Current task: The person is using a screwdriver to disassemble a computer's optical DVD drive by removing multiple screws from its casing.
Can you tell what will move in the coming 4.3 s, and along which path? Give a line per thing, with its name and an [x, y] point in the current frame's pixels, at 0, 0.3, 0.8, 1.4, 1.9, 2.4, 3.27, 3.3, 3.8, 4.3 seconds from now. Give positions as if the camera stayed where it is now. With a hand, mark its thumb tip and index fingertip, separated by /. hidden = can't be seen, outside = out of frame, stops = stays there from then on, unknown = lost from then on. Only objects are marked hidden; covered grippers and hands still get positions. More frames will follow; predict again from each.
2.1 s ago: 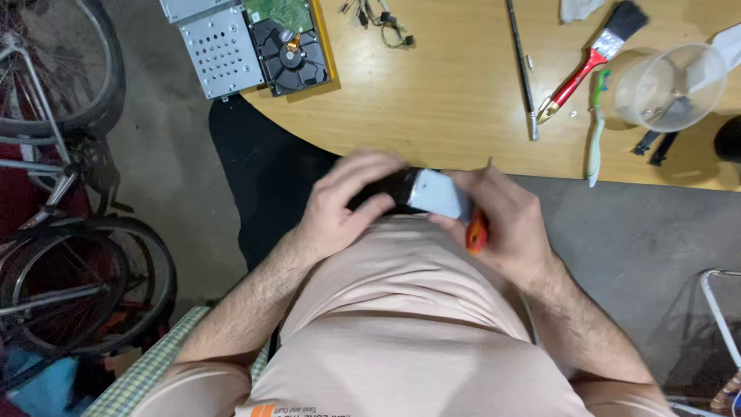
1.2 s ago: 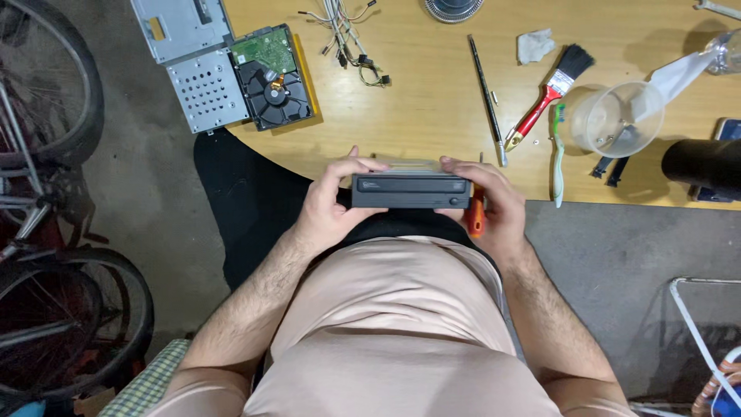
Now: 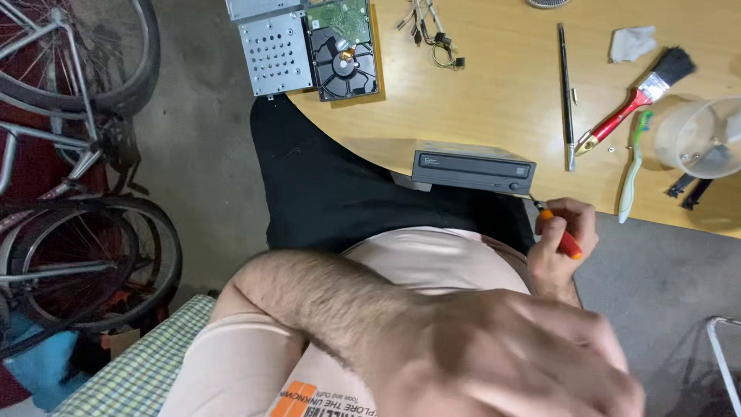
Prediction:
silver DVD drive with black faceplate: [472, 168] [472, 168] [473, 166] [452, 179] [451, 182] [443, 181] [471, 147] [478, 142] [487, 133] [481, 132]
red and orange screwdriver: [558, 231] [566, 220] [589, 177] [543, 153] [546, 158] [534, 157] [536, 165] [531, 168] [521, 169] [529, 148]
left hand: outside outside [431, 175]/[435, 144] [437, 191]/[416, 143] [415, 195]/[404, 158] [412, 194]/[395, 161] [465, 174]/[456, 125] [473, 162]/[468, 119] [502, 133]/[523, 103] [475, 109]/[485, 89]
right hand: [560, 217]/[552, 207] [549, 205]/[548, 202] [551, 187]/[551, 155] [475, 203]/[502, 163] [476, 207]/[504, 172] [467, 203]/[496, 166] [531, 170]/[544, 151] [527, 174]/[540, 154] [513, 167]/[515, 160] [529, 152]/[526, 126]

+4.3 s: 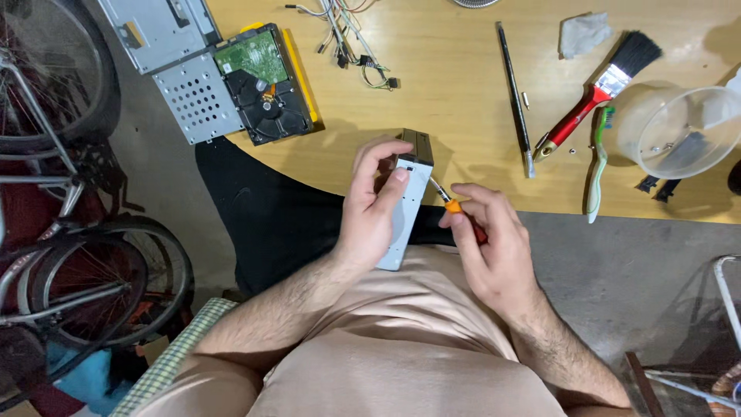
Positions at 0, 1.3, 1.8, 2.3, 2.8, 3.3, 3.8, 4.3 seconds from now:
silver DVD drive with black faceplate: [408, 199] [407, 196] [407, 193] [407, 185] [403, 189] [406, 198] [399, 203] [390, 199]
red and orange screwdriver: [459, 213] [417, 207] [419, 205] [417, 212] [420, 235] [444, 216] [436, 215] [414, 229]
left hand: [401, 170]/[408, 148] [407, 174]/[414, 150] [410, 169]/[425, 150] [410, 163]/[425, 148] [395, 163]/[415, 135] [392, 173]/[403, 152] [386, 173]/[391, 159] [354, 190]/[391, 165]
right hand: [459, 216]/[452, 189] [419, 213]/[419, 201] [422, 212]/[423, 204] [417, 210]/[416, 203] [392, 267]/[399, 202] [422, 207]/[437, 212] [409, 196]/[424, 200] [383, 214]/[401, 217]

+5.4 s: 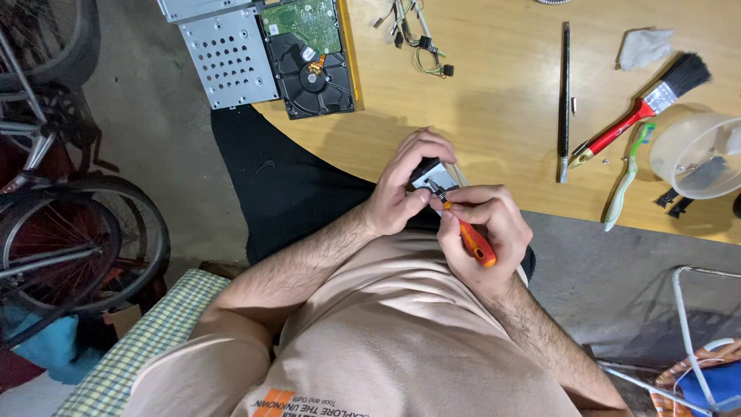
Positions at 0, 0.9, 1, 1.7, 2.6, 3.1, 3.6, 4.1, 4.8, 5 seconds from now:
silver DVD drive with black faceplate: [442, 188] [446, 179] stops
right hand: [446, 209]/[453, 215] [442, 211]/[448, 215] [442, 211]/[450, 215] [443, 209]/[452, 214] [438, 206]/[447, 212] [438, 203]/[445, 210] [434, 199]/[438, 207] [437, 200]/[443, 206] [446, 207]/[449, 209] [446, 206]/[451, 209]

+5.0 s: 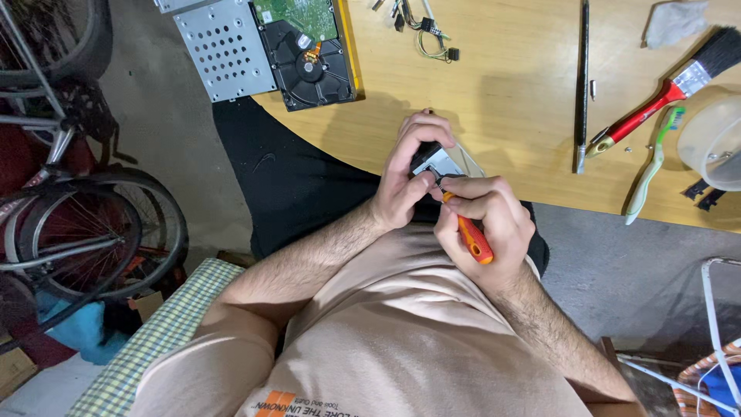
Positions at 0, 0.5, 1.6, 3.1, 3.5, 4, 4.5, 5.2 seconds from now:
red and orange screwdriver: [465, 225] [452, 227] [467, 230] [455, 223] [474, 225] [470, 219] [470, 210] [481, 210]
left hand: [429, 174]/[451, 146] [425, 163]/[447, 147] [410, 159]/[443, 143] [423, 172]/[442, 142] [419, 169]/[446, 140] [412, 168]/[446, 136] [411, 166]/[446, 138] [416, 171]/[451, 138]
right hand: [446, 203]/[452, 206] [437, 199]/[440, 208] [441, 209]/[455, 215] [433, 200]/[445, 211] [446, 206]/[461, 213] [443, 197]/[458, 207] [442, 185]/[458, 194] [447, 186]/[473, 199]

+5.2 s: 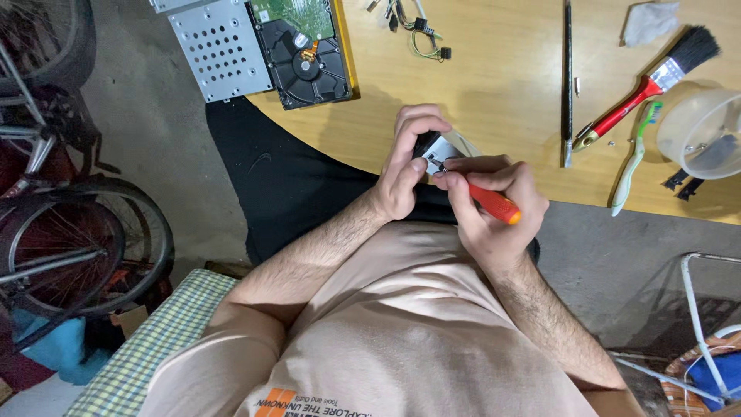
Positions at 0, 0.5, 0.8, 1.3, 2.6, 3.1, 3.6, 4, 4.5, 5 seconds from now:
silver DVD drive with black faceplate: [453, 156] [454, 155] [456, 156] [455, 158] [458, 179] [474, 190] [487, 281] [472, 312] [461, 306] [460, 306]
red and orange screwdriver: [480, 195] [467, 203] [484, 204] [463, 206] [531, 209] [526, 241] [596, 309] [591, 348] [575, 341] [575, 353]
left hand: [416, 158]/[449, 127] [414, 156]/[445, 127] [415, 156]/[443, 128] [412, 156]/[444, 127] [410, 162]/[443, 126] [422, 164]/[450, 129] [413, 294]/[436, 217] [376, 321]/[403, 243] [374, 311]/[386, 240] [378, 309]/[388, 242]
right hand: [447, 173]/[473, 185] [436, 179]/[454, 191] [448, 179]/[469, 191] [430, 180]/[451, 192] [517, 193]/[518, 177] [467, 231]/[516, 189] [513, 311]/[546, 261] [498, 335]/[530, 290] [486, 331]/[513, 287] [487, 335]/[519, 292]

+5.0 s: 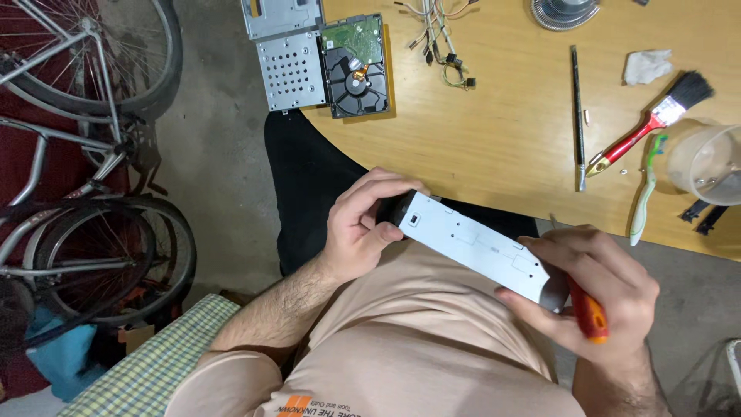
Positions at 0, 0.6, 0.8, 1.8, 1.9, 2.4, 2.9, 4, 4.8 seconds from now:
silver DVD drive with black faceplate: [475, 248] [495, 197] [495, 180] [494, 225] [493, 228] [488, 236] [486, 234] [480, 236] [484, 172]
red and orange screwdriver: [582, 299] [544, 291] [573, 303] [605, 201] [605, 207] [603, 219] [600, 234] [585, 211] [483, 201]
left hand: [403, 230]/[416, 188] [439, 162]/[443, 153] [443, 174]/[443, 126] [436, 199]/[445, 153] [437, 202]/[445, 155] [427, 205]/[450, 163] [425, 210]/[446, 164] [426, 238]/[440, 194] [449, 172]/[457, 140]
right hand: [500, 286]/[529, 245] [515, 258]/[522, 275] [536, 266]/[555, 247] [549, 191]/[551, 179] [547, 196]/[554, 185] [541, 207]/[551, 194] [533, 224]/[551, 204] [549, 197]/[532, 192] [456, 192]/[464, 193]

